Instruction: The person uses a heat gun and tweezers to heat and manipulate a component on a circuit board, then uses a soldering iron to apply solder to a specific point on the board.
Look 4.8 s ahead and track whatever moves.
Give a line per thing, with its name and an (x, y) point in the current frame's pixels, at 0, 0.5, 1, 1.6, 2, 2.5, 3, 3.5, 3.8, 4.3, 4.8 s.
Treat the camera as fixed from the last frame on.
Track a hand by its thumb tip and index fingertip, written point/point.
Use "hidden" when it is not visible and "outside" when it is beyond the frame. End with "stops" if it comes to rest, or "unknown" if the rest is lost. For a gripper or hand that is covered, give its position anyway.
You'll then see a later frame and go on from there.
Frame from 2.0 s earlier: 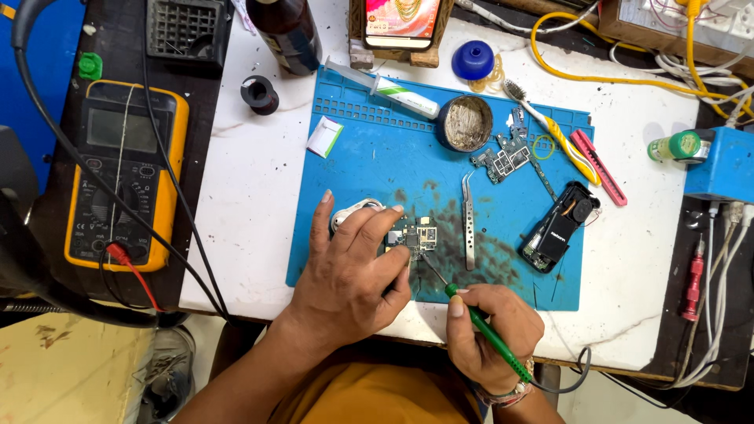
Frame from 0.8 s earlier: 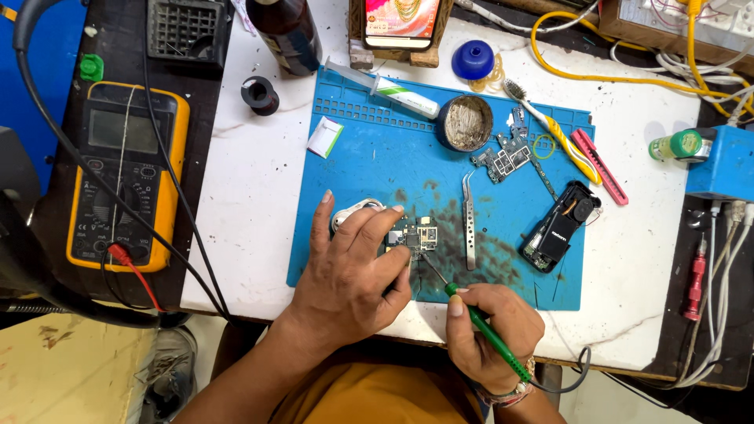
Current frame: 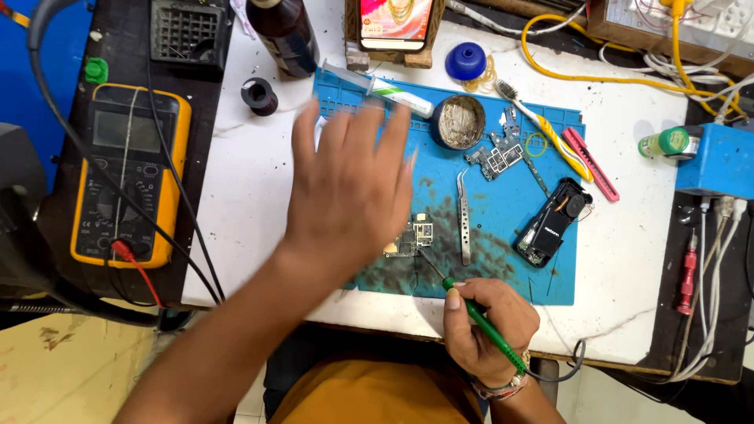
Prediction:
left hand: (403, 170)/(397, 117) (398, 85)/(400, 4) (403, 275)/(399, 254) stops

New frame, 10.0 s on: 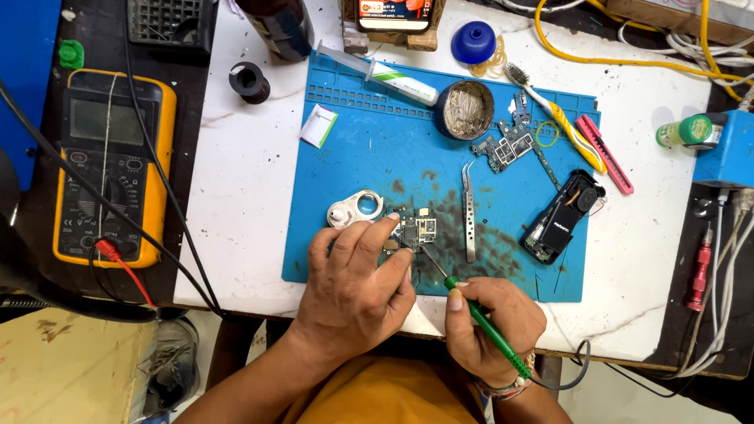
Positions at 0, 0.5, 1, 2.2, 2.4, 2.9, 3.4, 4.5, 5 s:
green soldering iron: (481, 319) (481, 319) (481, 320) (497, 318) (500, 319) (496, 322) (497, 328) (483, 330) (481, 331)
small phone circuit board: (411, 230) (411, 230) (411, 230) (415, 231) (415, 230) (416, 234) (413, 240) (418, 244) (418, 245)
left hand: (408, 276)/(406, 252) (408, 274)/(405, 252) (407, 275)/(404, 253) (411, 273)/(405, 217) (410, 273)/(405, 207) (408, 269)/(412, 225) (398, 273)/(414, 236) (409, 296)/(408, 275) (409, 294)/(409, 274)
right hand: (456, 289)/(467, 290) (457, 289)/(467, 290) (457, 290)/(468, 290) (473, 292)/(485, 278) (476, 294)/(488, 279) (477, 293)/(486, 282) (475, 299)/(483, 295) (459, 303)/(467, 301) (458, 305)/(468, 302)

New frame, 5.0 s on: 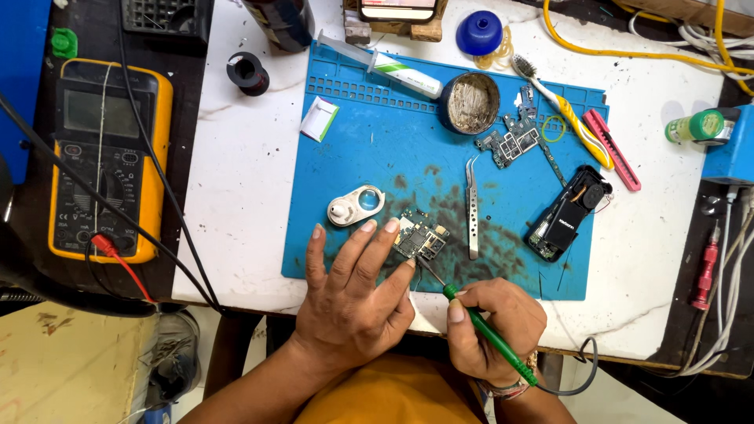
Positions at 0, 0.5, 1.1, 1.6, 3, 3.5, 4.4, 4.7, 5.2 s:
green soldering iron: (482, 326) (483, 326) (482, 327) (483, 327) (506, 324) (503, 327) (494, 326) stops
small phone circuit board: (418, 238) (419, 238) (419, 238) (418, 238) (409, 254) (408, 262) stops
right hand: (458, 300)/(469, 297) (461, 299)/(470, 296) (458, 300)/(469, 297) (458, 300)/(469, 297) (489, 296)/(494, 283) (483, 296)/(483, 295) (471, 293)/(474, 293) stops

